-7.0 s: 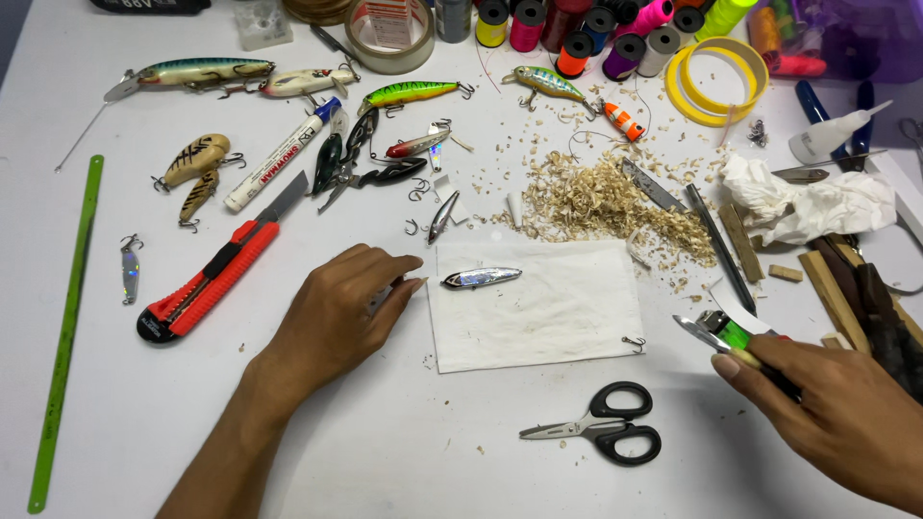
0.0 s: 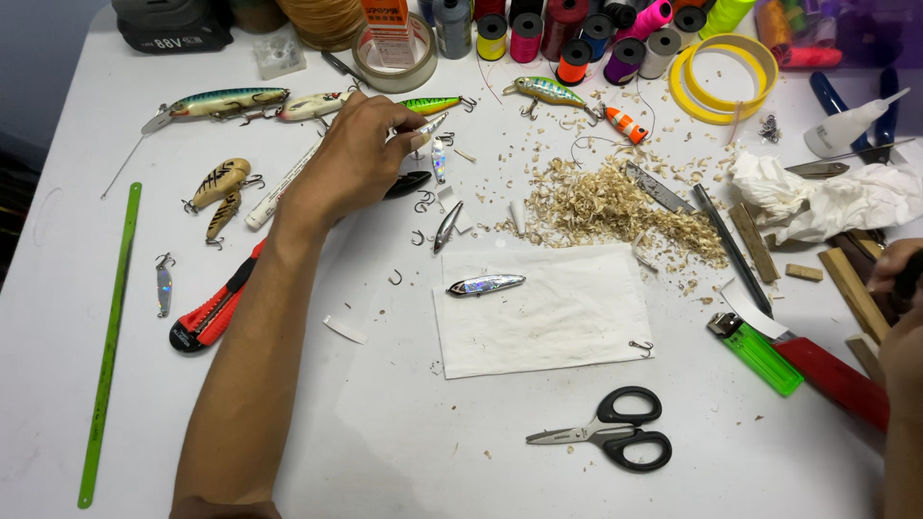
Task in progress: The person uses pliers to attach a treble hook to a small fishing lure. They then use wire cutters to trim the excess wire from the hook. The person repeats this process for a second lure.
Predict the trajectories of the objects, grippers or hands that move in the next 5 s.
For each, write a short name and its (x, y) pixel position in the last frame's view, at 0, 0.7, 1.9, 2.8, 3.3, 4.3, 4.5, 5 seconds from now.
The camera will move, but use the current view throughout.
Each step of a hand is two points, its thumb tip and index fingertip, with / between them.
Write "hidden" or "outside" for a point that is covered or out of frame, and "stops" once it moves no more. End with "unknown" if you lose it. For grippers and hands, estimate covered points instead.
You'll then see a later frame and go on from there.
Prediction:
black-handled cutting pliers: (909, 277) (558, 239) (479, 200) (478, 201) (479, 194) (477, 186) (474, 183) (480, 178)
small red-headed silver lure: (420, 134) (441, 136) (442, 146) (440, 147) (432, 138) (424, 136) stops
left hand: (420, 135)/(424, 126) (445, 143)/(441, 146) (438, 151)/(447, 148) (434, 153)/(447, 149) (424, 147)/(430, 155) (425, 140)/(429, 150) stops
right hand: outside/(886, 268) (550, 226)/(591, 281) (474, 179)/(507, 217) (470, 179)/(510, 217) (469, 174)/(497, 214) (465, 172)/(491, 209) (464, 171)/(495, 210) (470, 182)/(508, 214)

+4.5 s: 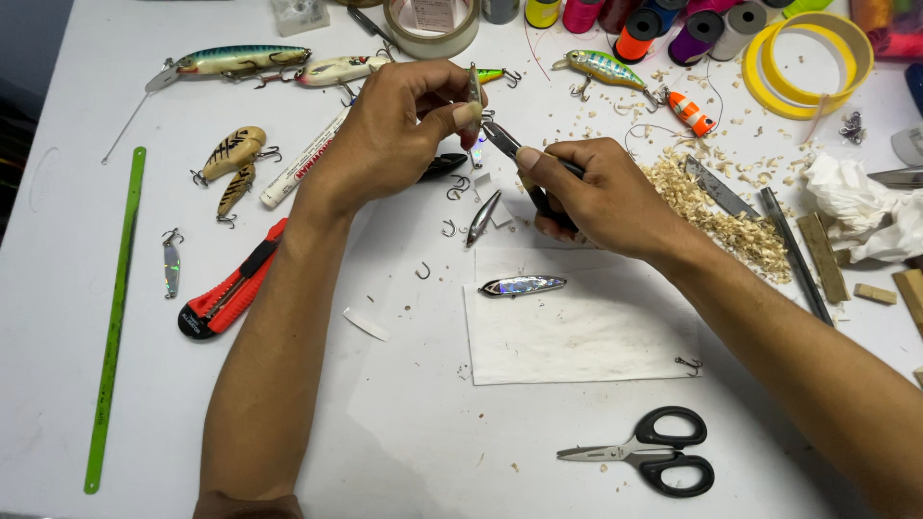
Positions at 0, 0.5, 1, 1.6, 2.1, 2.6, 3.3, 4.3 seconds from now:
right hand: (518, 153)/(549, 200) (519, 164)/(558, 203) (519, 157)/(536, 206) (522, 155)/(553, 207) (522, 152)/(566, 199) (521, 149)/(541, 196) (523, 166)/(572, 197) (527, 153)/(560, 201)

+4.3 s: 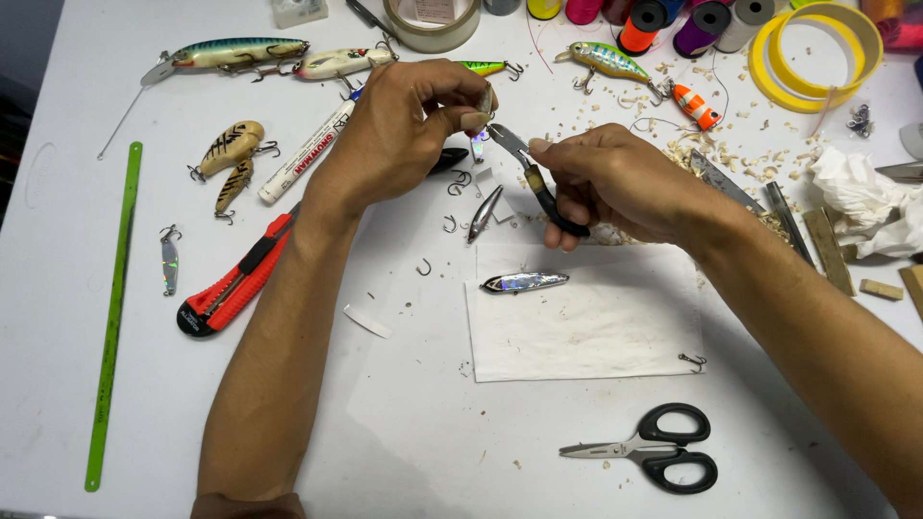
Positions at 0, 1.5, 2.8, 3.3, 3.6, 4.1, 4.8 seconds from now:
right hand: (530, 148)/(563, 197) (528, 147)/(579, 185) (530, 149)/(553, 201) (524, 152)/(563, 202) (533, 145)/(578, 173) (528, 147)/(572, 199) (523, 146)/(567, 206)

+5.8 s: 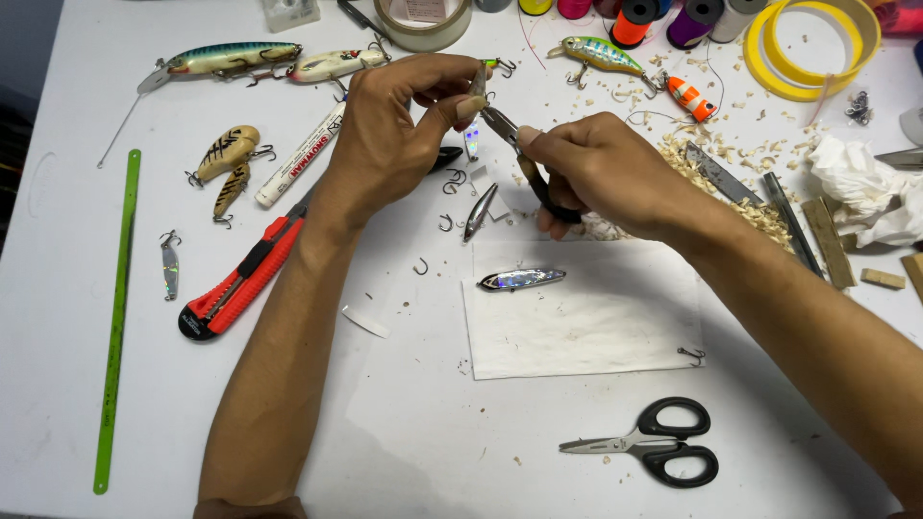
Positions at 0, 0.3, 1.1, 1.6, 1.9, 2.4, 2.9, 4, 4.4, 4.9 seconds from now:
black-handled cutting pliers: (524, 156) (525, 165) (524, 144) (521, 168) (523, 166) (523, 145) (520, 156) (529, 134) (527, 132) (524, 154)
left hand: (474, 99)/(486, 81) (471, 106)/(485, 99) (475, 91)/(477, 84) (467, 104)/(488, 101) (459, 101)/(484, 99) (462, 99)/(488, 99) (475, 88)/(480, 76) (473, 88)/(475, 78) (468, 82)/(472, 69) (475, 78)/(480, 65)
right hand: (520, 132)/(550, 185) (524, 137)/(551, 177) (515, 150)/(554, 178) (520, 141)/(542, 196) (519, 137)/(576, 171) (512, 147)/(555, 195) (517, 131)/(549, 189) (518, 140)/(564, 175) (516, 129)/(557, 199) (523, 128)/(558, 183)

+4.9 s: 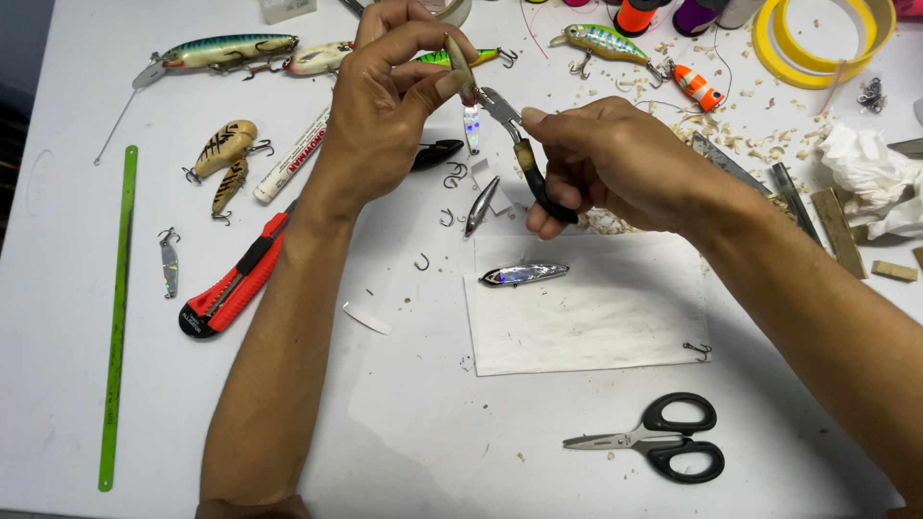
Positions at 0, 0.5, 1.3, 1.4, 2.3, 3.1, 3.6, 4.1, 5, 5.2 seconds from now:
black-handled cutting pliers: (524, 147) (529, 151) (534, 125) (553, 124) (768, 295) (749, 341) (716, 338) (720, 333) (770, 350) (769, 351)
small red-headed silver lure: (461, 71) (463, 73) (457, 74) (451, 64) (446, 105) stops
holographic silver lure: (524, 274) (524, 274) (524, 274) (524, 274) (524, 274) (543, 269) (572, 317) (556, 324) (567, 339) (567, 340)
small treble hook: hidden hidden (484, 99) (508, 97) (689, 257) (684, 307) (656, 311) (635, 332) stops
left hand: (472, 69)/(477, 55) (471, 71)/(480, 60) (464, 71)/(466, 62) (442, 78)/(455, 64) (522, 234)/(515, 222) (536, 271)/(546, 258) (558, 321)/(578, 311) (555, 327)/(569, 323) (566, 338)/(571, 338) (567, 337)/(569, 340)
right hand: (523, 120)/(559, 176) (529, 120)/(591, 155) (526, 130)/(579, 168) (541, 127)/(596, 167) (758, 305)/(779, 363) (738, 358)/(787, 382) (707, 358)/(748, 360) (706, 354)/(754, 362) (768, 374)/(812, 365) (771, 373)/(817, 373)

